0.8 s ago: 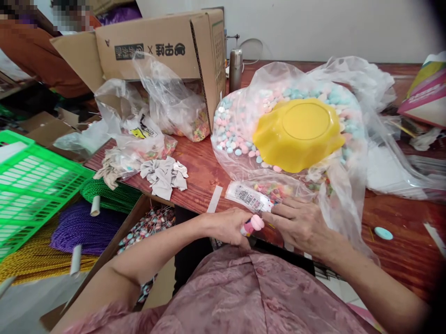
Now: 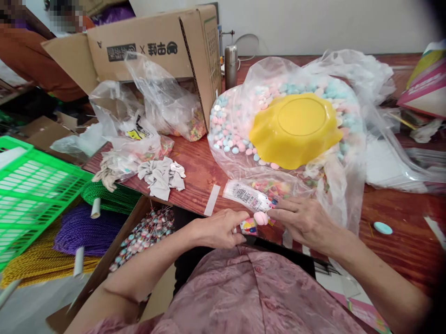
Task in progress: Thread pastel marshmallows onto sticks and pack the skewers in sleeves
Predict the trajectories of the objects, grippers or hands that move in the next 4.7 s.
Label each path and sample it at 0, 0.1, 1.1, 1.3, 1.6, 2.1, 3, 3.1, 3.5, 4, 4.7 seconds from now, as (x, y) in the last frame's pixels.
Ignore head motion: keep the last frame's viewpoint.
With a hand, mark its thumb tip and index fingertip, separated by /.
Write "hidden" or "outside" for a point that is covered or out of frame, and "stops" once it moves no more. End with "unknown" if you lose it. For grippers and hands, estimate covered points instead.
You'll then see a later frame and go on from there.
pastel marshmallow skewer: (259, 220) (258, 221) (259, 225) (258, 225) (262, 224) (260, 233) (263, 218) (263, 219) (249, 215) (261, 197) (251, 199)
clear printed candy sleeve: (249, 226) (249, 227) (250, 225) (250, 225) (250, 224) (250, 236) (262, 220) (260, 222) (244, 222) (256, 205) (253, 207)
left hand: (244, 239)/(246, 232) (249, 245)/(248, 234) (249, 227)/(249, 224) (247, 226)/(251, 223) (254, 248)/(256, 220) (270, 278)/(255, 253) (278, 232)/(274, 221) (277, 229)/(273, 219) (266, 196)/(262, 205) (269, 175)/(272, 183) unknown
right hand: (285, 213)/(270, 217) (285, 215)/(268, 218) (273, 225)/(276, 238) (274, 226)/(268, 235) (284, 219)/(273, 224) (282, 240)/(269, 233) (287, 213)/(276, 217) (289, 211)/(277, 215) (274, 186)/(270, 157) (268, 186)/(265, 183) (244, 173)/(249, 175)

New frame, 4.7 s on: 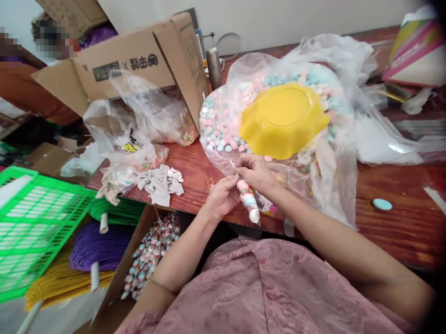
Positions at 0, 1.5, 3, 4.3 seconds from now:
pastel marshmallow skewer: (246, 194) (260, 212) (277, 207) (255, 224)
clear printed candy sleeve: (249, 201) hidden (271, 211) (248, 235)
gold twist tie: hidden hidden (378, 196) (265, 207)
right hand: (236, 170)/(240, 172) (268, 206)/(262, 212) (391, 197)/(382, 198) (278, 220)/(262, 221)

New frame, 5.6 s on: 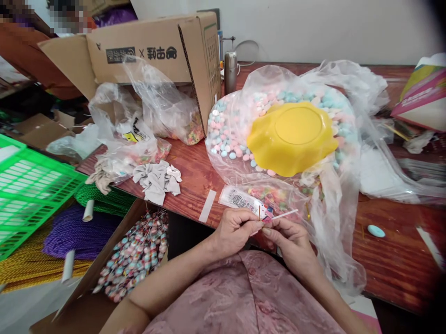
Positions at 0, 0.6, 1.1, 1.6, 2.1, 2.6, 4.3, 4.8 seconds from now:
pastel marshmallow skewer: (263, 223) (250, 261) (248, 267) (251, 227) (253, 231) (248, 216) hidden hidden
clear printed candy sleeve: (258, 228) (241, 261) (240, 265) (245, 221) (252, 242) (245, 216) hidden hidden
gold twist tie: (266, 221) (267, 265) (264, 270) (260, 234) (257, 204) hidden hidden hidden
pastel marshmallow skewer: outside outside outside outside outside outside outside (392, 244)
left hand: (263, 223)/(261, 235) (264, 262)/(264, 263) (263, 270)/(263, 273) unknown
right hand: (262, 227)/(264, 235) (284, 263)/(262, 257) (273, 264)/(262, 268) (268, 238)/(263, 245) (258, 214)/(264, 222) (245, 221)/(252, 222) unknown

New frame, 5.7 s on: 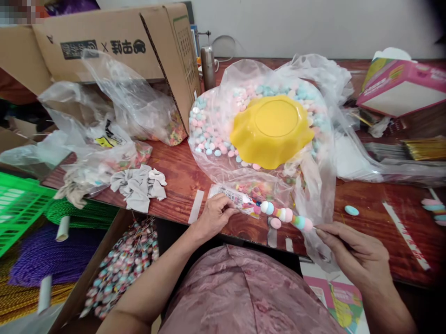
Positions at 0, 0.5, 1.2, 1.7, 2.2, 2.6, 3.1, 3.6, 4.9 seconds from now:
pastel marshmallow skewer: (286, 215) (275, 215) (291, 218) (276, 218) (266, 220) (266, 221) (260, 224) (259, 222) (254, 239)
clear printed candy sleeve: (237, 199) (234, 198) (240, 201) (237, 200) (242, 210) (244, 212) (243, 220) (241, 220) (241, 233)
left hand: (237, 208)/(234, 212) (238, 210)/(233, 214) (235, 208)/(235, 212) (239, 210)/(238, 213) (244, 215)/(242, 219) (243, 214)/(243, 216) (247, 224)/(246, 221) (252, 231)/(246, 227) (261, 260)/(260, 232)
right hand: (321, 233)/(315, 233) (309, 231)/(302, 231) (328, 234)/(323, 235) (306, 227)/(303, 230) (301, 228)/(293, 228) (301, 229)/(294, 230) (305, 235)/(292, 233) (306, 236)/(292, 230) (289, 237)/(285, 247)

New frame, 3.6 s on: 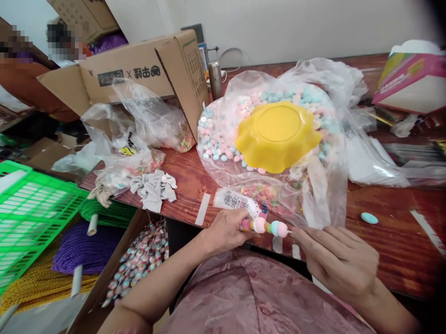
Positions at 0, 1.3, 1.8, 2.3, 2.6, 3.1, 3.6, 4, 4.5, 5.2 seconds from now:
pastel marshmallow skewer: (261, 225) (255, 243) (251, 204) (233, 208) (237, 205) (219, 200) (209, 195) (201, 193) (203, 193) (188, 189)
clear printed candy sleeve: (246, 224) (243, 239) (230, 208) (221, 200) (220, 199) (205, 190) (189, 187) (186, 188) (185, 190) (169, 185)
left hand: (255, 235)/(248, 230) (262, 263)/(263, 236) (233, 226)/(227, 214) (205, 164)/(212, 180) (208, 173)/(215, 189) (192, 166)/(206, 181) (187, 175)/(204, 187) (166, 168)/(181, 171) (169, 172)/(181, 182) (170, 174)/(179, 182)
right hand: (306, 240)/(290, 233) (287, 240)/(285, 251) (277, 220)/(273, 222) (260, 231)/(250, 226) (262, 222)/(257, 218) (237, 218)/(239, 225) (233, 206)/(228, 208) (228, 205)/(223, 203) (228, 199)/(224, 197) (210, 196)/(209, 199)

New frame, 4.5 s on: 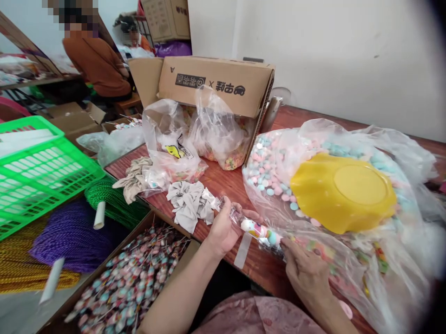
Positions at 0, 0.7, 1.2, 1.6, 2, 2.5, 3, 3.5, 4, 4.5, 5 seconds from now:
pastel marshmallow skewer: (261, 232) (243, 220) (243, 220) (243, 230) (235, 239) (256, 256) (265, 257) (270, 267) (268, 268) (285, 262) (274, 254)
clear printed candy sleeve: (244, 223) (227, 210) (226, 210) (227, 217) (216, 229) (236, 243) (250, 234) (257, 239) (256, 241) (274, 235) (263, 231)
left hand: (228, 194)/(239, 211) (235, 199)/(237, 210) (230, 198)/(237, 207) (234, 205)/(241, 221) (223, 219)/(231, 226) (254, 237)/(262, 254) (268, 239)/(268, 256) (271, 243)/(266, 259) (260, 238)/(275, 262) (294, 237)/(286, 248) (285, 236)/(281, 247)
right hand: (287, 249)/(279, 243) (266, 238)/(262, 240) (271, 237)/(260, 233) (266, 244)/(255, 240) (261, 251)/(253, 250) (277, 271)/(267, 266) (313, 312)/(306, 300) (318, 309)/(309, 297) (321, 318)/(311, 315) (316, 313)/(299, 316) (295, 287)/(284, 288)

